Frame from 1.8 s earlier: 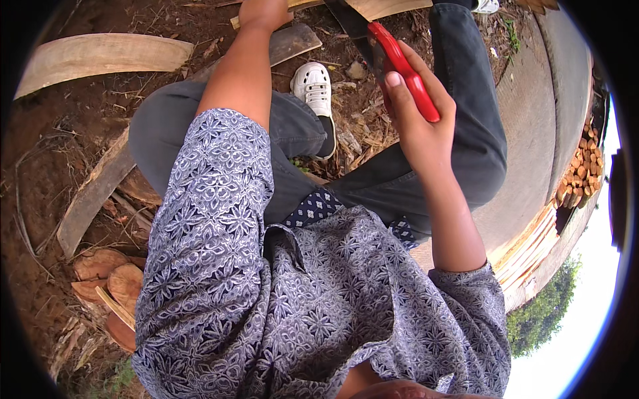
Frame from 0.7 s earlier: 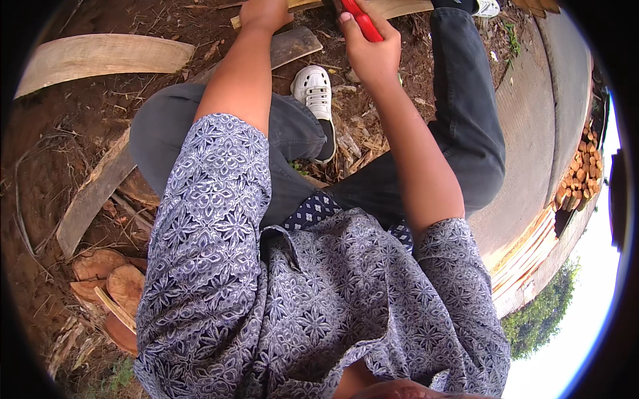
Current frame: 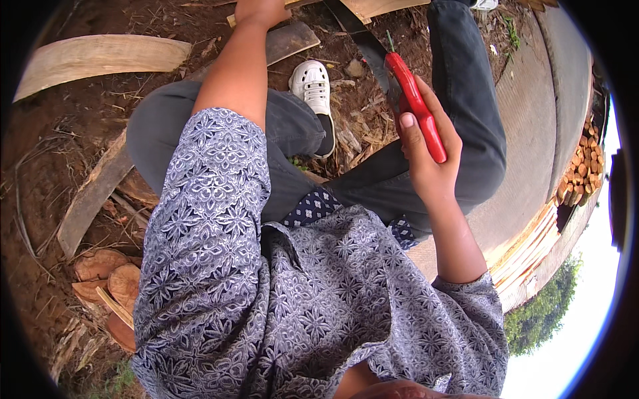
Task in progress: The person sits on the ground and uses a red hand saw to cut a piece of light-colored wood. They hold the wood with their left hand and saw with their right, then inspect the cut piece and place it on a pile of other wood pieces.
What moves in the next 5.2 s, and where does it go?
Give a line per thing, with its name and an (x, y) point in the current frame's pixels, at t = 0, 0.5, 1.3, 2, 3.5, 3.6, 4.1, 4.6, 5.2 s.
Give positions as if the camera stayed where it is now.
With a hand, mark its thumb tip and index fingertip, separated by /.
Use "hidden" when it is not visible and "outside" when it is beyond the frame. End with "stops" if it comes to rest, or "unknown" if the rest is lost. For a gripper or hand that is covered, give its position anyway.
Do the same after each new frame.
red-handled hand saw: (394, 66) (334, 6) (356, 4) (400, 64) (337, 3) (337, 12) (387, 53) (361, 42) (381, 40)
right hand: (397, 110)/(410, 77) (330, 37)/(346, 14) (338, 1)/outside (405, 105)/(415, 73) (337, 28)/(349, 8) (338, 47)/(353, 23) (395, 97)/(406, 64) (363, 85)/(378, 55) (390, 84)/(401, 52)

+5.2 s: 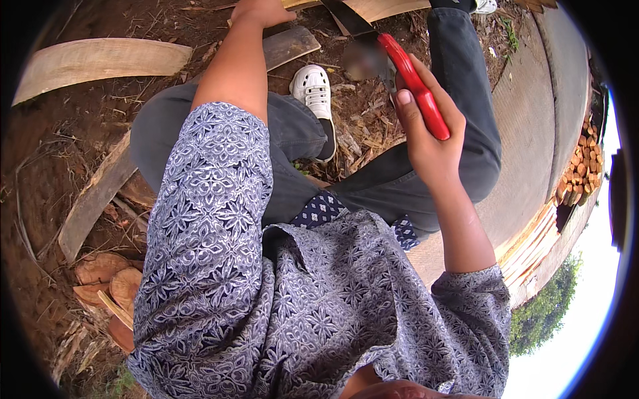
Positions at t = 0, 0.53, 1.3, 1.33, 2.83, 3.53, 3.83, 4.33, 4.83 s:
red-handled hand saw: (385, 47) (343, 21) (393, 55) (394, 53) (328, 0) (380, 44) outside (339, 26) (358, 25)
narrow yellowish wood strip: (303, 3) outside (312, 1) outside outside outside outside outside outside
right hand: (394, 90)/(405, 59) (343, 59)/(358, 33) (405, 100)/(416, 64) (409, 99)/(422, 62) (326, 27)/(341, 1) (390, 91)/(401, 50) (326, 13)/outside (342, 65)/(352, 39) (374, 57)/(378, 33)

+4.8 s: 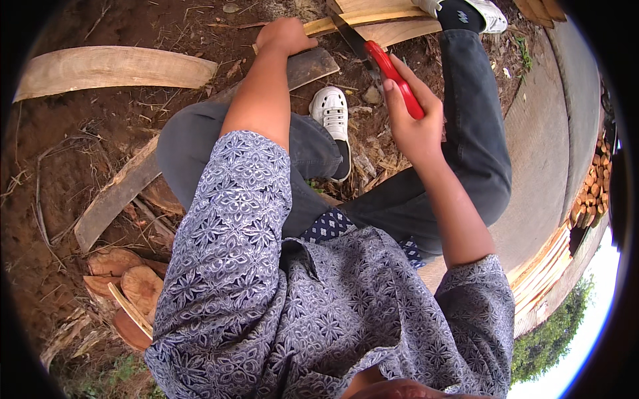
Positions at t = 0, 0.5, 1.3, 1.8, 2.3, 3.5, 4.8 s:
red-handled hand saw: (371, 52) (355, 47) (354, 26) (357, 51) (373, 61) (374, 72) (367, 62)
right hand: (386, 84)/(390, 60) (356, 82)/(368, 57) (360, 46)/(369, 33) (355, 87)/(366, 66) (383, 96)/(391, 69) (376, 114)/(390, 86) (367, 100)/(377, 76)

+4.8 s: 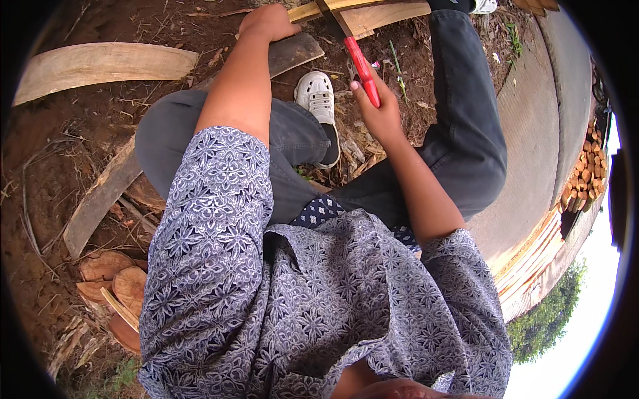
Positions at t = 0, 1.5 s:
red-handled hand saw: (350, 45) (337, 46)
left hand: (297, 29)/(282, 22) (288, 41)/(283, 28)

